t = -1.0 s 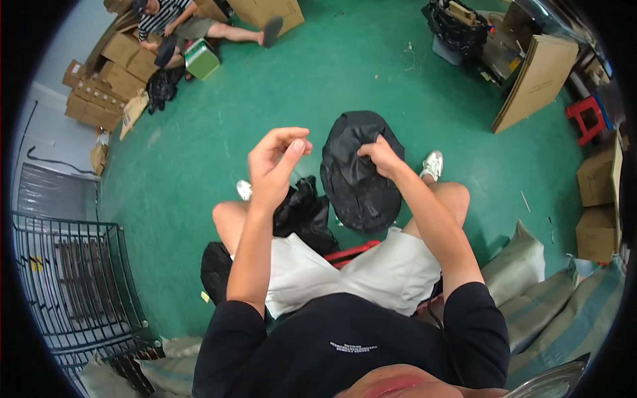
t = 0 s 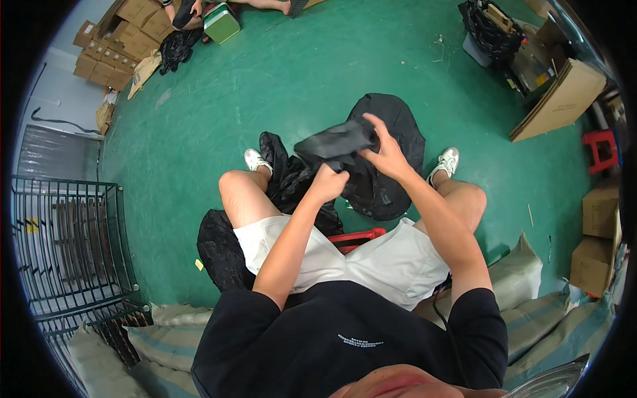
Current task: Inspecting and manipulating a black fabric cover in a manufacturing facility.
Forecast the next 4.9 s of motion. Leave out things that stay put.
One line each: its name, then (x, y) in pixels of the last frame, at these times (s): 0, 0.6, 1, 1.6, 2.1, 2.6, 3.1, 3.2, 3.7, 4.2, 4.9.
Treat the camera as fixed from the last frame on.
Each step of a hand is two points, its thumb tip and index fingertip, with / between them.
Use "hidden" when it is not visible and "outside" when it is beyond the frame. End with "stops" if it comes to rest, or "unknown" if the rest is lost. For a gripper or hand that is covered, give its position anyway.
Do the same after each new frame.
black fabric cover: (336, 145) (350, 169) (351, 158) (334, 159) (333, 162) (335, 165) (336, 169) (332, 167) (332, 157) (336, 173) (347, 149)
left hand: (346, 172)/(352, 163) (328, 189)/(333, 173) (328, 154)/(328, 147) (300, 151)/(306, 142) (305, 145)/(314, 142) (310, 147)/(315, 152) (318, 166)/(320, 157) (312, 158)/(312, 152) (301, 156)/(314, 149) (291, 141)/(307, 139) (283, 126)/(301, 131)
right hand: (364, 153)/(365, 122) (377, 128)/(375, 123) (369, 145)/(364, 131) (367, 139)/(365, 132) (363, 145)/(360, 149) (364, 145)/(361, 155) (373, 145)/(369, 151) (375, 162)/(369, 160) (387, 138)/(379, 131) (391, 133)/(388, 135) (401, 130)/(411, 131)

